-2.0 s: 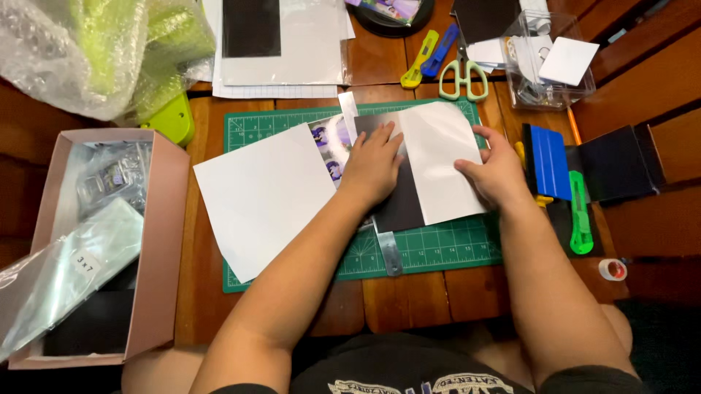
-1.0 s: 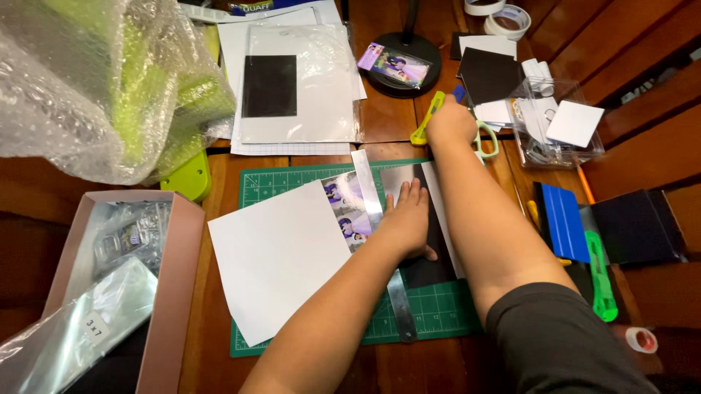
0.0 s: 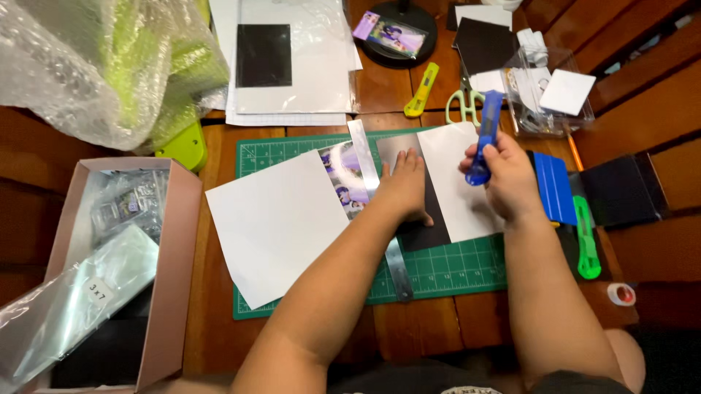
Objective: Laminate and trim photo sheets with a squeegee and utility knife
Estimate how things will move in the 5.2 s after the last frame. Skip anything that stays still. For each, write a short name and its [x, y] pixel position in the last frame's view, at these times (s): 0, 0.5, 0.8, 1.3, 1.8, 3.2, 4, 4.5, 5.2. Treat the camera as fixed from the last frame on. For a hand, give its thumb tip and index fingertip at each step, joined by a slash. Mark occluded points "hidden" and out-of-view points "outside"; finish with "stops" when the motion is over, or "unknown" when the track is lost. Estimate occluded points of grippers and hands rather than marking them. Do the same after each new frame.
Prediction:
blue utility knife: [485, 138] [488, 182] [466, 179] [429, 150] [426, 147] [445, 198] [464, 250] [514, 259] [534, 216]
right hand: [487, 147]/[480, 131] [501, 170]/[477, 191] [460, 184]/[466, 163] [434, 161]/[432, 139] [433, 157]/[430, 137] [452, 214]/[448, 193] [474, 274]/[466, 248] [518, 277]/[520, 237] [563, 194]/[521, 224]

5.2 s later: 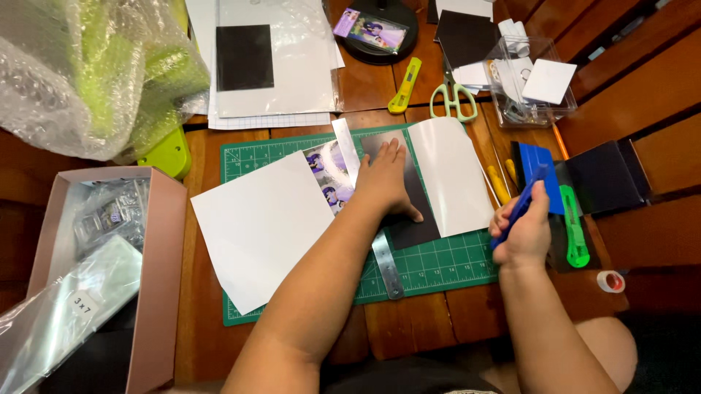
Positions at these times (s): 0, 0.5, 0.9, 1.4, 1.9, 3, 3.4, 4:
blue utility knife: [519, 206] [444, 111] [424, 71] [424, 78] stops
black rectangular sheet: [407, 199] [410, 198] [409, 197] [405, 200] [425, 165] [545, 66] stops
glossy white backing strip: [451, 177] [451, 177] [451, 177] [451, 177] [451, 177] [451, 177] [467, 172] [464, 150]
left hand: [424, 224]/[403, 148] [424, 225]/[403, 148] [424, 223]/[402, 148] [403, 176]/[392, 132] [424, 121]/[419, 113] [353, 209]/[345, 202] [354, 212]/[349, 208] [395, 203]/[387, 191]
right hand: [547, 183]/[507, 215] [441, 111]/[450, 94] [412, 85]/[423, 74] [431, 219]/[430, 206] [465, 223]/[475, 190] [555, 107]/[554, 125] [438, 169]/[470, 122] [455, 140]/[486, 107]

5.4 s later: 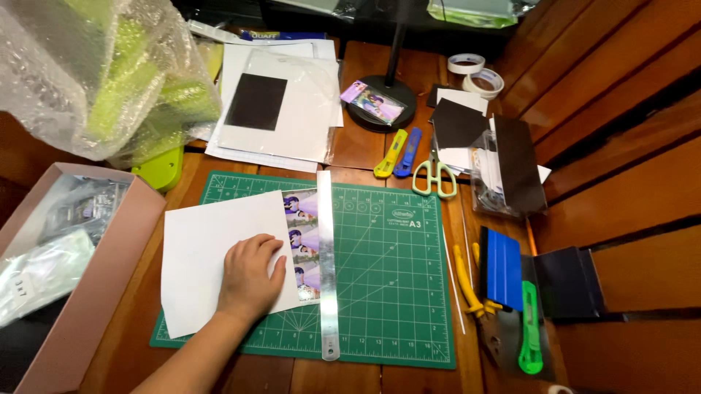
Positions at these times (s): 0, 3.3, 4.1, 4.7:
large white paper sheet: [219, 260] [224, 259] [241, 260] [246, 263]
purple photo strip: [303, 243] [307, 258] [321, 278] [331, 290]
steel ruler: [328, 263] [328, 263] [335, 249] [351, 256]
left hand: [284, 259]/[280, 246] [312, 210]/[300, 189] [331, 221]/[326, 202] [357, 239]/[342, 211]

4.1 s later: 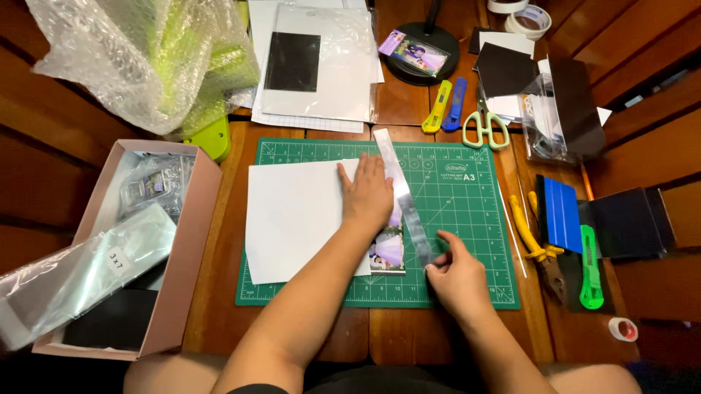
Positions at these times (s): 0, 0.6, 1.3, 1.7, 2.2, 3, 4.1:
large white paper sheet: [305, 221] [312, 223] [314, 192] [313, 183] [313, 183] [302, 186] [295, 182]
purple photo strip: [388, 232] [400, 242] [387, 226] [351, 233] [352, 233] [379, 213] [371, 223]
steel ruler: [405, 202] [424, 207] [452, 217] [452, 217] [450, 218] [456, 215] [456, 215]
blue squeegee: [560, 213] [560, 213] [560, 213] [560, 213] [560, 213] [558, 204] [477, 194]
left hand: [389, 178]/[380, 159] [418, 193]/[398, 167] [401, 245]/[414, 213] [398, 259]/[397, 229] [384, 288]/[373, 251] [394, 226]/[395, 197] [392, 206]/[387, 183]
right hand: [431, 270]/[441, 234] [427, 273]/[435, 239] [450, 268]/[458, 245] [451, 266]/[460, 246] [453, 265]/[462, 246] [548, 216]/[581, 205] [466, 199]/[493, 168]

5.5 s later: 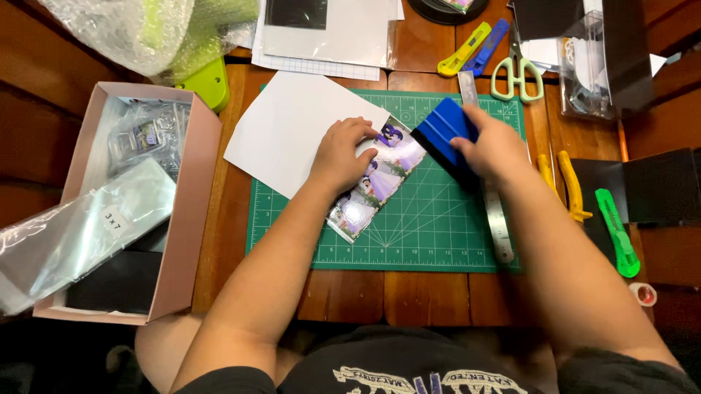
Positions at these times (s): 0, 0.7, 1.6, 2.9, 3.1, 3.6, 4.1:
blue squeegee: [449, 137] [448, 153] [380, 216] [453, 143] [403, 186] [431, 162] [471, 144]
left hand: [376, 153]/[375, 137] [375, 153]/[376, 138] [375, 152]/[377, 141] [374, 152]/[377, 142] [375, 152]/[378, 142] [374, 152]/[377, 143] [419, 156]/[424, 140]
right hand: [451, 146]/[460, 111] [451, 159]/[465, 129] [390, 222]/[397, 189] [456, 151]/[471, 122] [413, 192]/[424, 162] [436, 168]/[451, 142] [476, 139]/[488, 121]

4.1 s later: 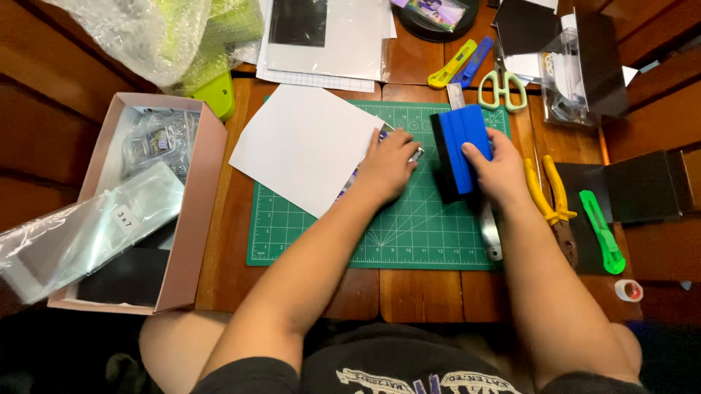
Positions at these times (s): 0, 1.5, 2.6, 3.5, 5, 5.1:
large white paper sheet: [305, 147] [298, 136] [306, 181] [322, 165] stops
purple photo strip: [370, 175] [372, 183] [403, 167] [403, 167] [420, 156] [421, 156]
steel ruler: [478, 186] [478, 186] [478, 186] [475, 165] [417, 168] [417, 168]
blue squeegee: [461, 150] [457, 172] [550, 155] [556, 157] stops
left hand: [413, 163]/[417, 147] [350, 171]/[358, 136] [325, 240]/[340, 233] [339, 223]/[349, 224] [422, 180]/[412, 137] [422, 180]/[412, 137]
right hand: [465, 145]/[476, 129] [466, 177]/[482, 157] [570, 154]/[588, 141] [485, 222]/[488, 207] [425, 236]/[434, 208] [425, 236]/[434, 208]

